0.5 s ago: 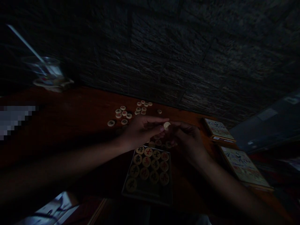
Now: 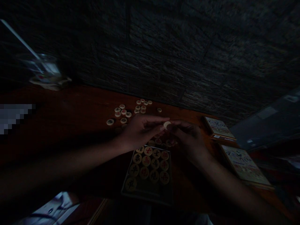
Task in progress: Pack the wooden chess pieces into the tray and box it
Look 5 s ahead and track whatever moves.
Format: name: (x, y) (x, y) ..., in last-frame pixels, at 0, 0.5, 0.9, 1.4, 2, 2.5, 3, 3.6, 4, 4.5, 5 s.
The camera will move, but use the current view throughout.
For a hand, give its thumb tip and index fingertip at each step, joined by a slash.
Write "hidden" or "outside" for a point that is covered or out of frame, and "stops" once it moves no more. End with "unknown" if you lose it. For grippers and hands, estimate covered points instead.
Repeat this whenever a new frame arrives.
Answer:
round wooden chess piece: (167, 125) (167, 128) (165, 125) (166, 123) (164, 126) (164, 129) (166, 128) (166, 128) (166, 128) (177, 121) (173, 124)
left hand: (166, 128)/(172, 120) (168, 132)/(174, 125) (167, 123)/(169, 120) (165, 122)/(168, 118) (166, 123)/(168, 122) (166, 123)/(165, 119) (160, 111)/(160, 119) (158, 112)/(159, 121) (157, 111)/(158, 119) (148, 110)/(152, 112) (148, 116)/(152, 116)
right hand: (166, 126)/(165, 125) (165, 128)/(166, 130) (164, 128)/(163, 126) (167, 130)/(165, 123) (165, 133)/(161, 121) (164, 136)/(163, 128) (145, 190)/(138, 183) (140, 196)/(119, 188) (147, 197)/(123, 193) (172, 118)/(168, 117) (175, 127)/(171, 130)

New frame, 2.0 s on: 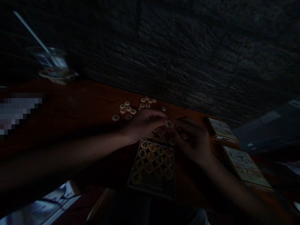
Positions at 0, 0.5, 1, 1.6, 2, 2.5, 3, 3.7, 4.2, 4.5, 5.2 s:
round wooden chess piece: (169, 124) (169, 128) (171, 127) (171, 127) (171, 127) (180, 120) (177, 123) (166, 122) stops
left hand: (171, 121)/(173, 120) (171, 121)/(170, 117) (165, 109)/(166, 117) (164, 110)/(165, 119) (163, 109)/(163, 117) (153, 108)/(157, 110) (152, 113)/(156, 114) (167, 124)/(166, 120) (166, 128)/(168, 123) (168, 123)/(169, 119) (168, 123)/(167, 121)
right hand: (170, 131)/(167, 119) (169, 133)/(168, 127) (150, 183)/(143, 177) (144, 189)/(126, 180) (152, 190)/(130, 185) (176, 117)/(172, 116) (178, 126)/(174, 129) (166, 124)/(164, 117) (165, 122)/(164, 125) (167, 122)/(164, 121) (166, 123)/(163, 121)

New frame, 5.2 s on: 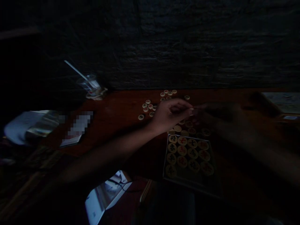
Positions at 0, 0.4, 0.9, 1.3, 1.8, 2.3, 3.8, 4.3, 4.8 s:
left hand: (194, 112)/(193, 110) (194, 115)/(196, 109) (195, 113)/(194, 108) (197, 116)/(197, 107) (195, 111)/(196, 106) (198, 117)/(198, 106) (199, 111)/(197, 116) (201, 113)/(196, 118) (199, 113)/(197, 116)
right hand: (191, 113)/(188, 111) (194, 111)/(191, 112) (191, 112)/(190, 113) (191, 113)/(189, 111) (191, 114)/(187, 113) (193, 111)/(193, 111) (191, 120)/(188, 107) stops

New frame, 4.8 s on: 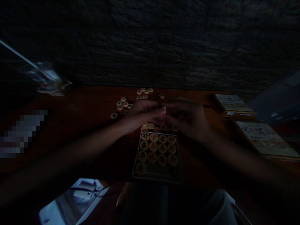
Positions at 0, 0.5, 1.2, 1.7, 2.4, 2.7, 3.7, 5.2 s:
left hand: (168, 111)/(167, 113) (168, 111)/(167, 113) (165, 109)/(165, 101) (167, 110)/(165, 104) (166, 107)/(168, 105) (168, 110)/(167, 106) (168, 116)/(167, 106) (164, 106)/(161, 103)
right hand: (162, 117)/(159, 106) (162, 117)/(159, 106) (162, 112)/(162, 105) (161, 111)/(162, 107) (160, 115)/(162, 109) (162, 110)/(162, 110) (161, 111)/(164, 109) (165, 112)/(161, 103)

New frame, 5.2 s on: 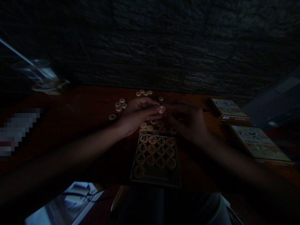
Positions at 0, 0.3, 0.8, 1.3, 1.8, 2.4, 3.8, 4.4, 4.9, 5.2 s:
round wooden chess piece: (162, 109) (164, 110) (162, 109) (151, 170) hidden hidden (150, 173) stops
left hand: (164, 109)/(160, 106) (164, 111)/(162, 106) (159, 105)/(159, 105) (155, 100)/(157, 107) (155, 99)/(157, 107) (152, 98)/(154, 105) (166, 115)/(164, 110) (167, 114)/(162, 110) (165, 120)/(165, 110) (165, 112)/(163, 108)
right hand: (165, 115)/(160, 106) (163, 116)/(160, 107) (161, 116)/(162, 110) (160, 175)/(148, 174) (159, 176)/(146, 176) (173, 154)/(162, 156) (162, 115)/(161, 109) (161, 112)/(159, 112) (160, 112)/(162, 116) (161, 111)/(160, 113)

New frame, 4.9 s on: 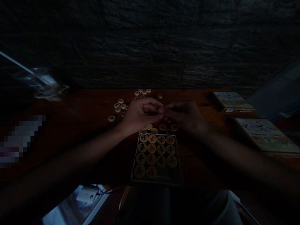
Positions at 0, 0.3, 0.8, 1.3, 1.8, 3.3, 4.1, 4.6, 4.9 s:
left hand: (164, 118)/(163, 108) (164, 110)/(161, 105) (165, 117)/(165, 110) (165, 113)/(164, 107) (165, 113)/(164, 104) (165, 112)/(164, 104) (166, 115)/(165, 106) (162, 106)/(161, 103) (163, 104)/(163, 108)
right hand: (158, 110)/(161, 113) (159, 109)/(158, 110) (158, 110)/(162, 115) (158, 110)/(161, 113) (159, 110)/(160, 109) (162, 110)/(161, 105) (159, 108)/(160, 113) (159, 111)/(160, 105) (161, 114)/(160, 104)

